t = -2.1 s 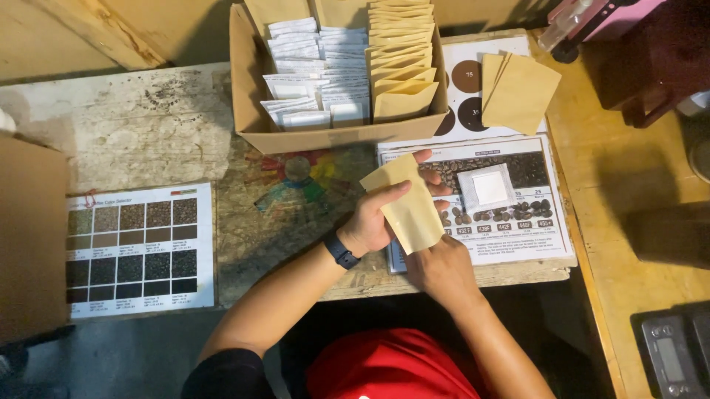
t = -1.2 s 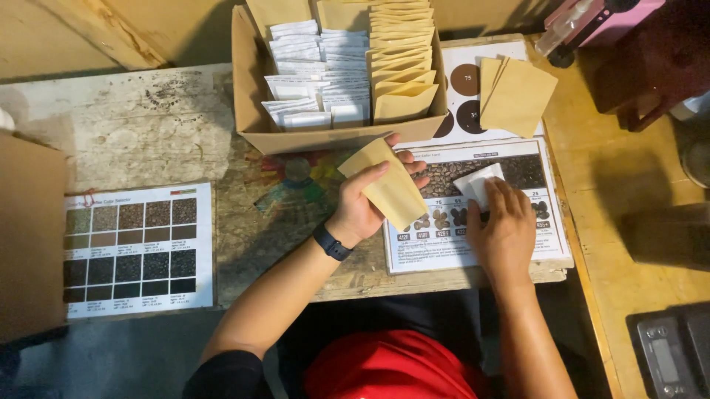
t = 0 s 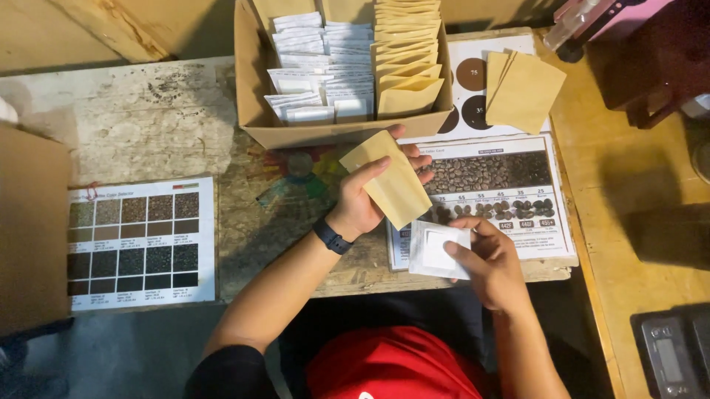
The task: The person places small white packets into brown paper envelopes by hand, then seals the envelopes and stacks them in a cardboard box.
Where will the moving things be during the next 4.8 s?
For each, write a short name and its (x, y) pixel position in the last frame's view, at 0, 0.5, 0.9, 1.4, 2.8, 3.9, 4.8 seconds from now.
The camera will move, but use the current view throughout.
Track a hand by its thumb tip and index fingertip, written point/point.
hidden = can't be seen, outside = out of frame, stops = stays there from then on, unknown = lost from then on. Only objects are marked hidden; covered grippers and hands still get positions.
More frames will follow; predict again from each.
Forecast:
small white packet: (439, 250) (438, 238) (437, 239) (438, 234) (448, 221) (453, 216) (452, 215)
left hand: (386, 163)/(403, 130) (389, 167)/(409, 130) (395, 173)/(415, 130) (399, 180)/(418, 135) (423, 206)/(437, 155) (424, 208)/(440, 154) (431, 206)/(437, 163)
right hand: (446, 247)/(451, 227) (448, 236)/(461, 221) (446, 235)/(459, 217) (452, 232)/(452, 228) (426, 229)/(440, 220) (431, 225)/(445, 219) (426, 220)/(441, 218)

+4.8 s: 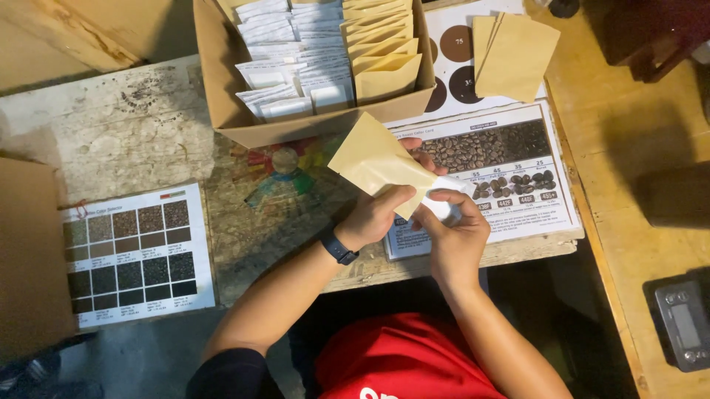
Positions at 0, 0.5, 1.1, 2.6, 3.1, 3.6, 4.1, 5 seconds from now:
brown paper envelope: (383, 165) (377, 165) (375, 149) (383, 167) (391, 180) (413, 194) (418, 200) (474, 182)
small white packet: (439, 201) (437, 206) (419, 213) (413, 220) (414, 233) hidden hidden hidden
left hand: (417, 193)/(420, 146) (416, 193)/(416, 140) (419, 204)/(433, 151) (403, 201)/(428, 139) (415, 216)/(443, 151) (423, 219)/(456, 167) (434, 237)/(464, 188) (437, 203)/(440, 174)
right hand: (417, 206)/(431, 203) (428, 200)/(453, 183) (422, 206)/(437, 190) (414, 211)/(411, 191) (423, 205)/(420, 193) (432, 206)/(433, 198) (437, 206)/(437, 195) (497, 187)/(500, 182)

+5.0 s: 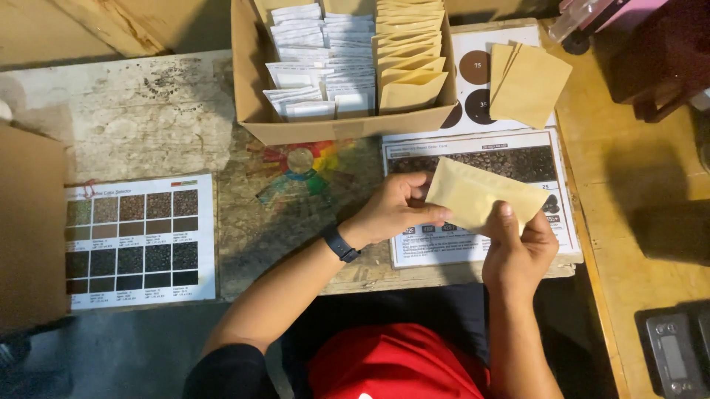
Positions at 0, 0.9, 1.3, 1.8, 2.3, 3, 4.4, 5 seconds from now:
brown paper envelope: (486, 198) (475, 174) (477, 179) (479, 196) (474, 205) (479, 208) (458, 215) (460, 213)
left hand: (450, 215)/(454, 188) (446, 194)/(444, 179) (446, 198)/(444, 183) (446, 221)/(445, 206) (444, 228)/(438, 216) (447, 228)/(442, 215) (444, 228)/(449, 212) (450, 233)/(457, 206)
right hand: (506, 205)/(509, 201) (504, 207)/(530, 189) (517, 225)/(506, 216) (509, 229)/(507, 212) (479, 233)/(495, 216) (506, 237)/(518, 231) (466, 240)/(473, 217) (456, 238)/(471, 220)

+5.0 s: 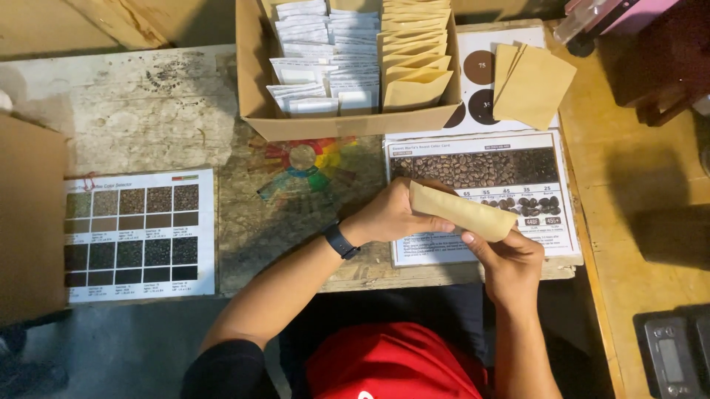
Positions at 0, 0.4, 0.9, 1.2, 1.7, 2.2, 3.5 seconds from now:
brown paper envelope: (463, 212) (462, 204) (478, 200) (477, 191) (445, 228) (462, 195) (487, 161)
left hand: (453, 231)/(460, 204) (452, 217)/(455, 196) (450, 218)/(450, 205) (455, 214)/(450, 208) (447, 211)/(431, 220) (448, 201)/(426, 217) (336, 74)/(339, 65)
right hand: (458, 236)/(474, 219) (476, 226)/(489, 218) (492, 215)/(520, 198) (461, 213)/(470, 209) (455, 218)/(452, 225) (441, 227)/(440, 252) (495, 175)/(502, 166)

